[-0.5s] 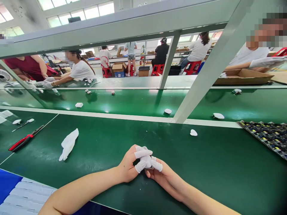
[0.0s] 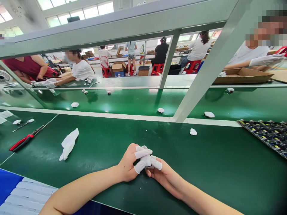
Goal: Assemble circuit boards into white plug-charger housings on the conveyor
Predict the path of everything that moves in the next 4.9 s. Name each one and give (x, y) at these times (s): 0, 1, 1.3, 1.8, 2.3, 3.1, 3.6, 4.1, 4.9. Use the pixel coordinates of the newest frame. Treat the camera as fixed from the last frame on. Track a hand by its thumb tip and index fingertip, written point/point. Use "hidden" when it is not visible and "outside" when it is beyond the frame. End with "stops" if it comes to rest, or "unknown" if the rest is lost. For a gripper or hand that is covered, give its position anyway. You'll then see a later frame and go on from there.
white charger cap with circuit board: (147, 161) (149, 156) (148, 161) (148, 163) (148, 166) (149, 165) (149, 166) (150, 165) (159, 140)
open white charger housing: hidden (140, 154) hidden hidden hidden (141, 164) (143, 164) (142, 164) (142, 152)
white charger cap: (209, 114) (209, 114) (209, 114) (209, 114) (209, 114) (209, 114) (209, 114) (209, 114) (138, 113)
left hand: (146, 164)/(152, 152) (149, 167)/(149, 148) (150, 168)/(152, 153) (149, 171)/(153, 156) (153, 176)/(156, 159) (154, 174)/(156, 158) (155, 174)/(157, 158) (153, 173)/(156, 158) (141, 114)/(140, 110)
right hand: (148, 160)/(146, 165) (151, 155)/(151, 164) (148, 166)/(146, 167) (152, 163)/(151, 172) (149, 162)/(145, 169) (148, 162)/(144, 165) (146, 163)/(144, 164) (144, 166)/(142, 164) (157, 147)/(155, 133)

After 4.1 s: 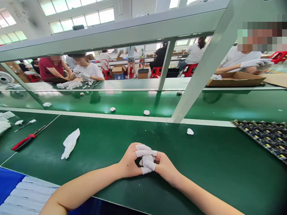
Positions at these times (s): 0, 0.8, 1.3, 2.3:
white charger cap with circuit board: (148, 161) (157, 139) (153, 150) (156, 150)
open white charger housing: (141, 162) (141, 151) stops
white charger cap: (147, 112) (138, 113) (129, 130) (129, 130)
left hand: (151, 169)/(154, 154) (141, 115)/(139, 111) (147, 152)/(155, 138) (152, 163)/(158, 142)
right hand: (143, 163)/(141, 161) (155, 145)/(153, 132) (150, 154)/(148, 142) (153, 151)/(150, 144)

